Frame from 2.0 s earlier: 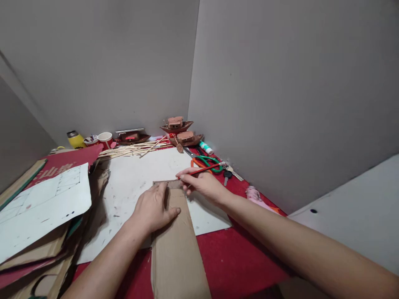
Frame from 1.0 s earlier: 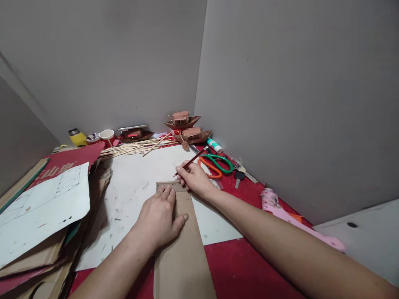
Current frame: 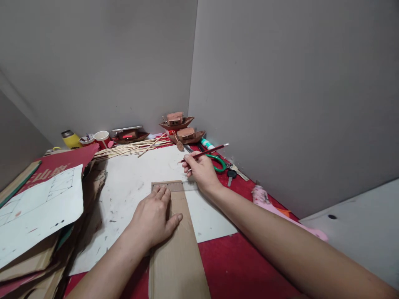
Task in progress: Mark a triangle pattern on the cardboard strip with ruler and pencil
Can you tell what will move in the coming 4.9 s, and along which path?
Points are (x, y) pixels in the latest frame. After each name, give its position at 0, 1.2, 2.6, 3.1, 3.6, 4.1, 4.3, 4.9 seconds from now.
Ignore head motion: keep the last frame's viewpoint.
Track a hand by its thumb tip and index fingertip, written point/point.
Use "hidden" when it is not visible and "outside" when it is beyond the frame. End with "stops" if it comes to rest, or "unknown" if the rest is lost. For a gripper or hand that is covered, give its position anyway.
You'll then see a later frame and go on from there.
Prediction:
red pencil: (204, 153) (180, 164) (179, 166) (180, 168) (186, 190) (198, 201) stops
clear plastic ruler: (176, 186) (174, 186) (175, 186) (174, 187) (177, 193) (179, 197) stops
left hand: (179, 215)/(169, 190) (186, 218)/(169, 190) (186, 218)/(169, 190) (186, 217)/(169, 190) (185, 218)/(172, 199) (185, 232)/(171, 202) (188, 230)/(173, 200) (188, 228)/(173, 200)
right hand: (182, 154)/(187, 159) (168, 173)/(171, 178) (168, 174)/(170, 179) (168, 174)/(169, 178) (182, 189)/(174, 180) (198, 198)/(185, 191) stops

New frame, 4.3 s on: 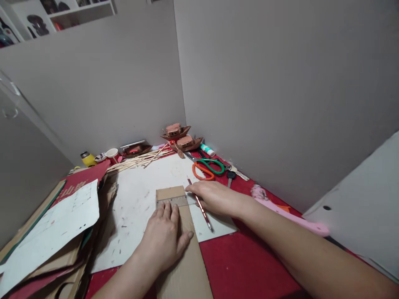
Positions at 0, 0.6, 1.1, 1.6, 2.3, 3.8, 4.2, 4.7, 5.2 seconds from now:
red pencil: (200, 204) (201, 204) (201, 206) (202, 205) (201, 206) (202, 206) (202, 206) (203, 207) (192, 176)
right hand: (199, 199)/(188, 197) (199, 198)/(188, 196) (199, 201)/(188, 196) (198, 202)/(191, 198) (201, 203)/(191, 197) (200, 204)/(193, 199) (200, 204)/(193, 200) (201, 204)/(192, 200) (176, 175)/(176, 189)

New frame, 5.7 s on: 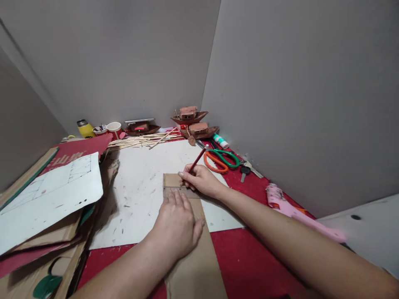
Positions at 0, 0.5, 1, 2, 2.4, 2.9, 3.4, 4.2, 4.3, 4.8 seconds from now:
red pencil: (194, 164) (194, 163) (194, 164) (213, 191) (215, 207) (231, 190) (216, 193) (212, 188) (211, 188) (219, 171)
clear plastic ruler: (188, 193) (189, 193) (189, 192) (190, 193) (191, 191) (207, 170) (195, 175) (195, 180) (194, 179) (203, 178)
brown cardboard strip: (193, 247) (193, 247) (193, 247) (193, 247) (193, 247) (188, 248) (186, 254) (178, 246) (178, 244) (180, 239)
left hand: (201, 218)/(184, 193) (201, 218)/(183, 193) (201, 218)/(184, 193) (200, 218)/(183, 194) (198, 215)/(183, 192) (227, 254)/(213, 215) (212, 242)/(197, 214) (189, 199)/(180, 182) (188, 198)/(175, 180) (188, 199)/(175, 180)
right hand: (177, 174)/(184, 178) (177, 175)/(183, 181) (177, 175)/(184, 181) (196, 183)/(193, 181) (215, 198)/(204, 195) (228, 190)/(216, 174) (217, 188)/(206, 178) (214, 182)/(204, 179) (214, 181)/(203, 179) (221, 166)/(216, 161)

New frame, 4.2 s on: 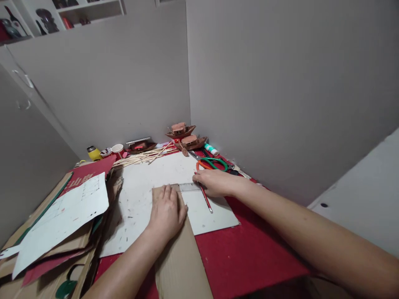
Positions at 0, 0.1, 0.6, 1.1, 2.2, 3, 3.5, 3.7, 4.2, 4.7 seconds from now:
red pencil: (204, 194) (204, 194) (209, 178) (216, 175) (200, 196) stops
right hand: (205, 188)/(197, 187) (205, 187)/(197, 186) (210, 174)/(206, 169) (219, 168)/(218, 169) (196, 189)/(187, 188) (198, 188)/(188, 185) stops

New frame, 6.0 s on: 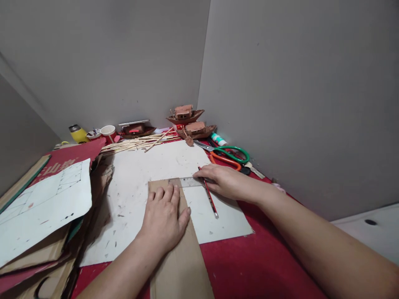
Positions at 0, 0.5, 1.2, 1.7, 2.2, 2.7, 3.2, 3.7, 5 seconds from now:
red pencil: (208, 192) (210, 193) (210, 194) (197, 151) (174, 158) (172, 158) (177, 156) (188, 152) (210, 196)
clear plastic ruler: (193, 182) (193, 182) (193, 182) (193, 183) (192, 183) (193, 184) (194, 184) (193, 183) (186, 173)
left hand: (188, 207)/(178, 186) (189, 208)/(178, 186) (190, 210)/(178, 187) (190, 211)/(178, 188) (191, 210)/(178, 187) (191, 210)/(177, 187) (191, 211)/(178, 188) (191, 211)/(178, 188) (175, 230)/(166, 204)
right hand: (204, 182)/(193, 181) (205, 183)/(194, 182) (205, 183)/(193, 182) (180, 164)/(178, 170) (164, 172)/(169, 174) (165, 173)/(168, 176) (167, 170)/(170, 174) (169, 163)/(169, 168) (202, 182)/(197, 185)

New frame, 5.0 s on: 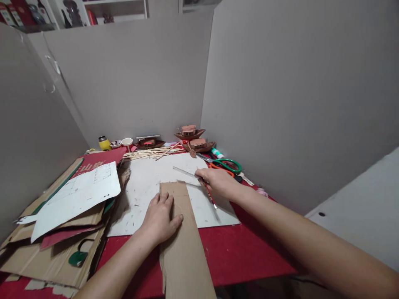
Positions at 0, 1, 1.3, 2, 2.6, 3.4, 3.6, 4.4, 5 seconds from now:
red pencil: (208, 193) (193, 193) (195, 191) (197, 195) (197, 194) (197, 193) (197, 193) (178, 164) (174, 166)
clear plastic ruler: (191, 174) (175, 185) (176, 184) (179, 183) stops
left hand: (181, 215)/(174, 198) (159, 176)/(157, 176) (162, 189)/(167, 187) (170, 194)/(168, 187) (173, 195)/(168, 187) stops
right hand: (202, 182)/(199, 185) (185, 189)/(178, 183) (185, 187)/(179, 182) (186, 184)/(181, 185) (186, 183)/(179, 185) (186, 184)/(180, 183) (186, 184)/(180, 183) (166, 167)/(170, 173) (165, 173)/(169, 177)

